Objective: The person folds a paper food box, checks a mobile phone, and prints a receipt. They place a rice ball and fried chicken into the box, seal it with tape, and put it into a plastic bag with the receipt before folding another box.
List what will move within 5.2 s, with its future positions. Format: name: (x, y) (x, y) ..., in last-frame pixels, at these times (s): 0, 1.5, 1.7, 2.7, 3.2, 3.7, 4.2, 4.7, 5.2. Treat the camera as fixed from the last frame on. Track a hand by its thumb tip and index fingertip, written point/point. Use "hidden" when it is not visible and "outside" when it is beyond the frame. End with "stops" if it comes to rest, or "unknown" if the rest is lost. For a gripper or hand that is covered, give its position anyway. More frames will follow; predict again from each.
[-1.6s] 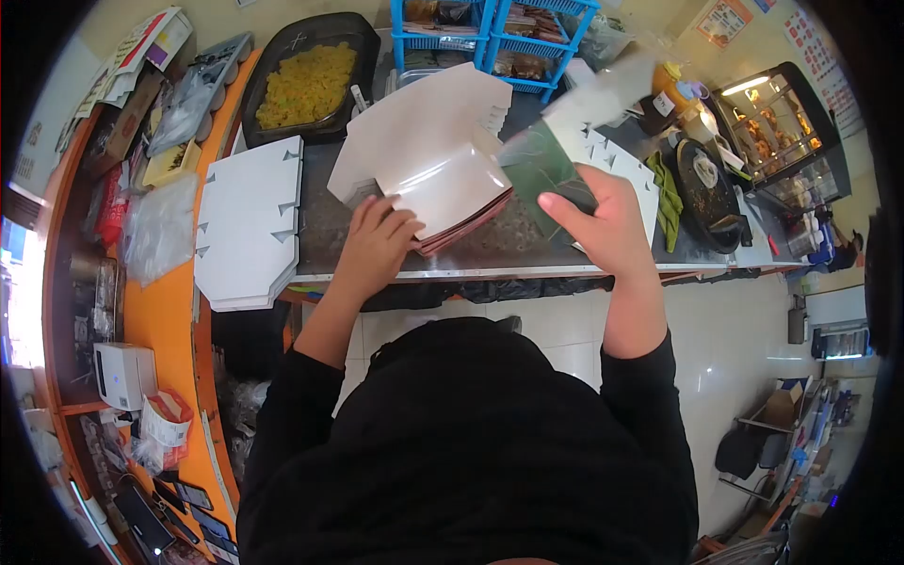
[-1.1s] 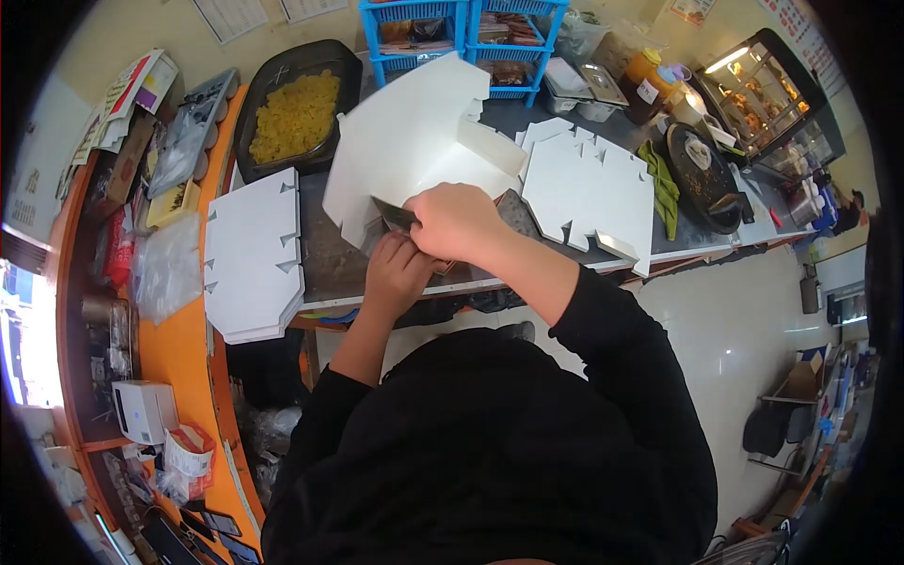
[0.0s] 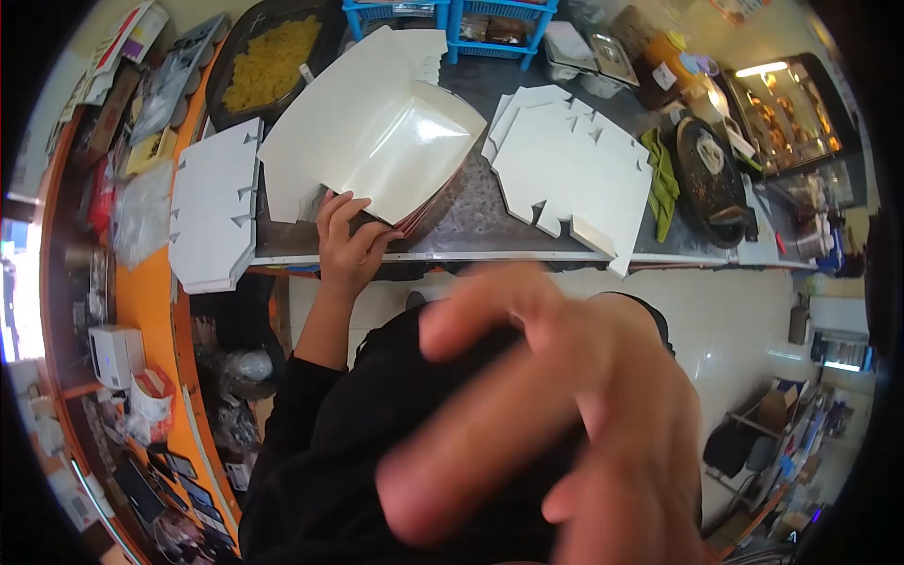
green and red paper food box: (388, 138) (359, 127) stops
stack of folded paper food boxes: (398, 162) (377, 161) stops
green and red paper food box: (572, 172) (575, 178) (592, 182) (595, 218) (649, 192) (630, 173) (642, 174) (620, 192) (622, 195)
left hand: (392, 232)/(382, 229) (582, 261)/(592, 239) (604, 263)/(615, 241) (637, 229)/(633, 235) (649, 216)/(643, 201) (667, 204)/(672, 203) (645, 225)/(639, 224) (640, 239)/(632, 238) (650, 244)/(643, 237)
right hand: (609, 518)/(538, 563) (601, 243)/(593, 230) (600, 232)/(597, 228) (652, 241)/(662, 237) (742, 208)/(726, 175) (690, 249)/(689, 222) (671, 203)/(663, 182) (655, 223)/(658, 220) (659, 235)/(661, 230)

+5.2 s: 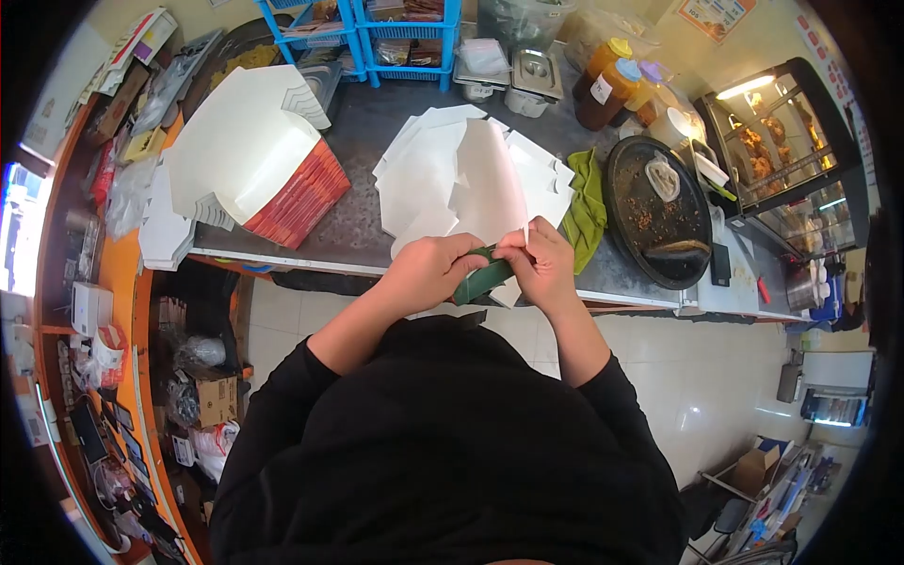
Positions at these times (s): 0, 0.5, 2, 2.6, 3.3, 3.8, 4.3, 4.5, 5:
green and red paper food box: (480, 209) (351, 230) (128, 461) (110, 489) (100, 462) (101, 450) (100, 437) stops
left hand: (480, 261)/(479, 254) (393, 320)/(388, 301) (149, 482)/(138, 490) (120, 515)/(120, 506) (108, 492)/(107, 476) (107, 480)/(109, 466) (113, 466)/(103, 449) stops
right hand: (500, 252)/(501, 245) (419, 288)/(448, 229) (113, 434)/(131, 442) (123, 412)/(120, 410) (126, 415)/(121, 413) (105, 424)/(106, 408) (99, 447)/(94, 413) (97, 445)/(95, 414) (91, 436)/(93, 408)

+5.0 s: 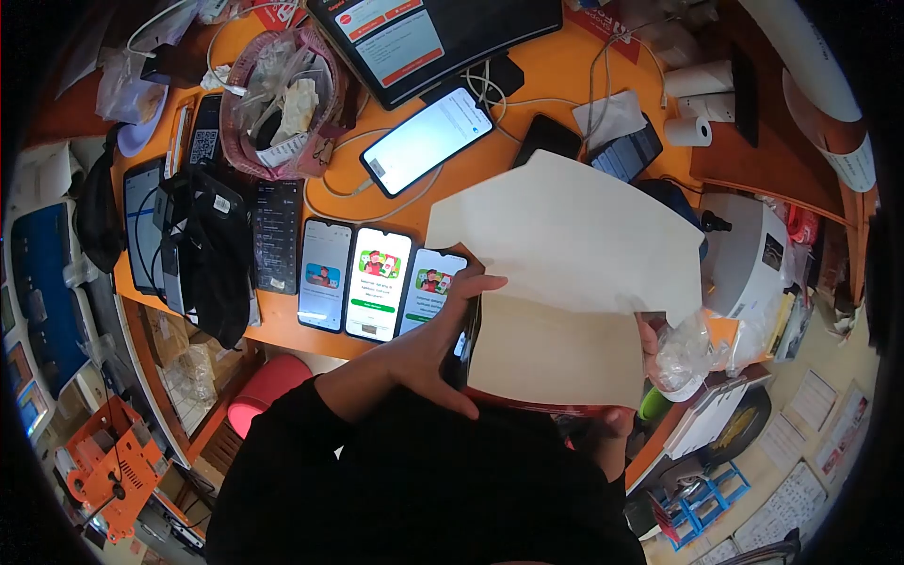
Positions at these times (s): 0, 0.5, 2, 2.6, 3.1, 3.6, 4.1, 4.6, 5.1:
stack of folded paper food boxes: hidden hidden hidden hidden outside (655, 561) (667, 548) (661, 546) (658, 544)
green and red paper food box: (562, 294) (554, 309) (602, 391) (628, 511) outside outside (665, 537) stops
left hand: (474, 416)/(497, 280) (478, 401)/(492, 275) (390, 74)/(380, 75) (548, 549)/(629, 497) outside (632, 543)/(644, 545) (642, 534)/(646, 535) stops
right hand: (604, 415)/(640, 320) (579, 414)/(601, 346) (603, 489)/(639, 419) (587, 552)/(628, 521) outside outside (654, 536)/(655, 532) (650, 538)/(647, 538) (654, 536)/(652, 531)

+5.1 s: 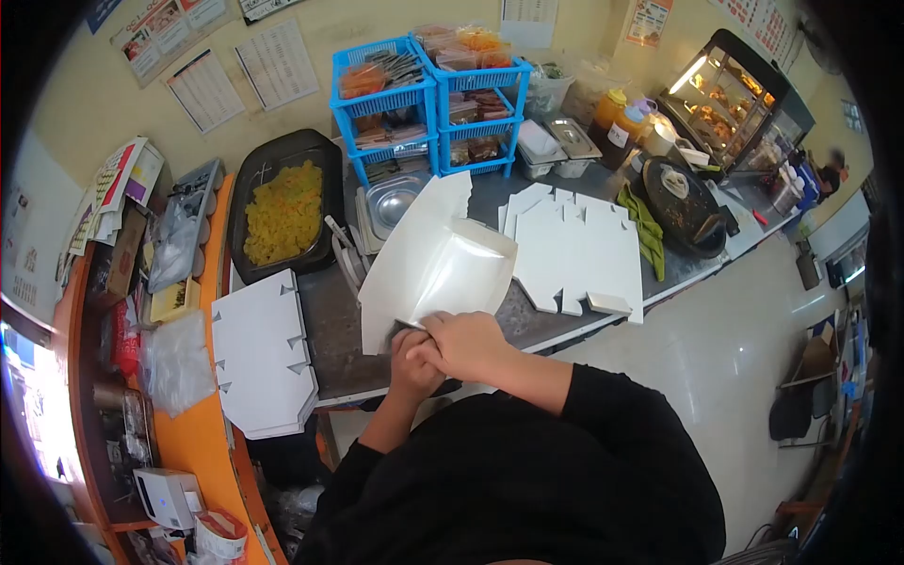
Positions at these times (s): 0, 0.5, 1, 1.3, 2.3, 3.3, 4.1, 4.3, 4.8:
stack of folded paper food boxes: (441, 290) (453, 272) (575, 214) (586, 215) stops
green and red paper food box: (441, 268) (447, 253) (581, 186) hidden hidden hidden hidden hidden hidden
printed receipt label: hidden hidden hidden hidden (196, 497) (654, 514) (811, 357) (814, 337) (797, 278)
left hand: (450, 354)/(445, 348) (391, 313)/(394, 305) (535, 243)/(527, 223) (494, 322)/(476, 285) (193, 510)/(195, 503) (648, 518)/(648, 511) (813, 344)/(811, 347) (813, 330)/(811, 331) (797, 279)/(796, 282)
right hand: (412, 348)/(427, 329) (566, 350)/(574, 326) (602, 470)/(620, 455) (603, 462)/(621, 440) (304, 491)/(302, 467) (673, 523)/(686, 496) (813, 363)/(813, 359) (817, 337)/(818, 334) (799, 281)/(796, 281)

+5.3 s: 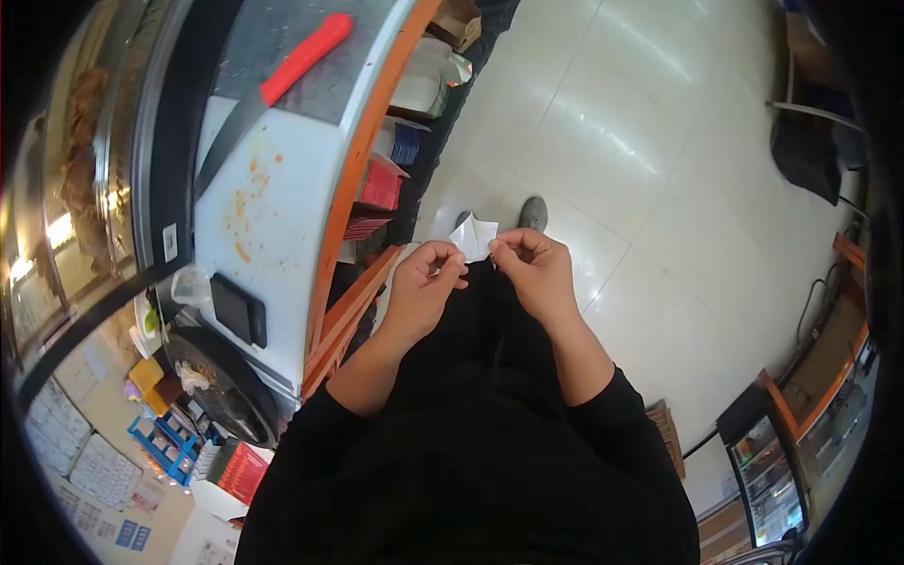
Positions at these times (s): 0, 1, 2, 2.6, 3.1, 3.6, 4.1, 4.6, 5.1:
printed receipt label: (477, 237) (506, 187) hidden hidden hidden hidden hidden hidden hidden
small red and white food box: hidden (349, 241) hidden (496, 181) (593, 30) outside outside outside outside
left hand: (459, 258)/(461, 259) (360, 190)/(355, 180) (347, 248)/(354, 251) (453, 198)/(451, 197) outside unknown
right hand: (496, 245)/(493, 247) (516, 194)/(505, 193) (342, 198)/(346, 184) (559, 139)/(559, 136) unknown

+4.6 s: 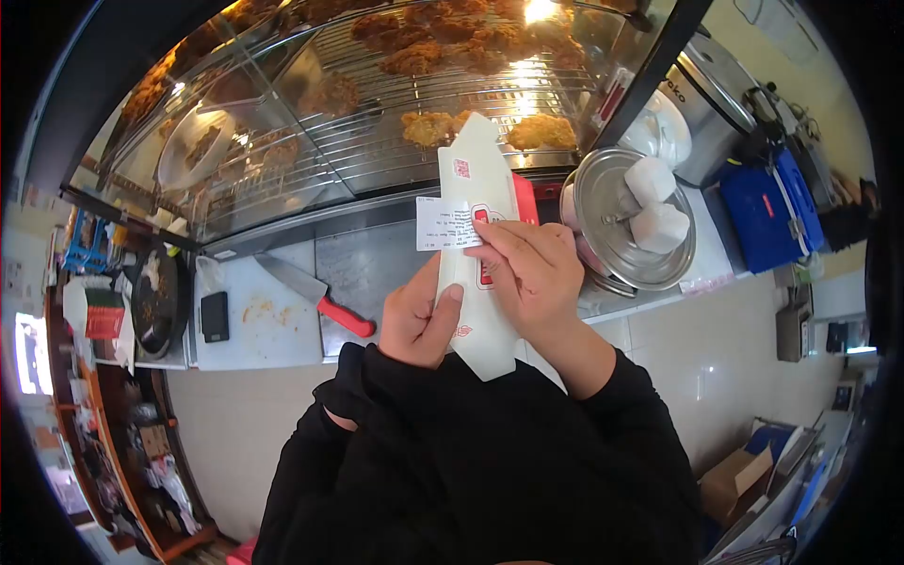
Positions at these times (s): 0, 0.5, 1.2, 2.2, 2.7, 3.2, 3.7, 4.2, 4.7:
printed receipt label: (446, 223) (462, 228) (428, 233) hidden hidden hidden hidden hidden hidden
small red and white food box: (483, 247) (490, 249) (426, 260) (460, 248) (460, 248) (460, 248) (460, 248) (460, 248) (356, 270)
paper-wrapped rice ball: (660, 227) (660, 227) (660, 227) (499, 285) (414, 302) (363, 306) (369, 307) stops
clear plastic glove: (209, 273) (209, 273) (209, 273) (209, 273) (209, 273) (209, 273) (202, 273) (250, 227) (484, 161)
sliding glass door of food warmer: (487, 92) (487, 92) (487, 92) (487, 92) (487, 92) (487, 92) (491, 92) (393, 85) (330, 99)
left hand: (453, 288)/(466, 248) (468, 298)/(481, 257) (448, 285)/(449, 244) (414, 269)/(406, 248) (328, 394)/(339, 390) (145, 298)/(151, 296) (186, 276)/(186, 279) (224, 257)/(219, 253) (366, 304)/(349, 292)
right hand: (478, 258)/(484, 230) (523, 250)/(510, 237) (587, 269)/(592, 242) (498, 287)/(497, 251) (401, 309)/(393, 290) (353, 289)/(352, 276) (602, 101)/(644, 95) (483, 168)/(487, 144) (437, 179)/(463, 143)

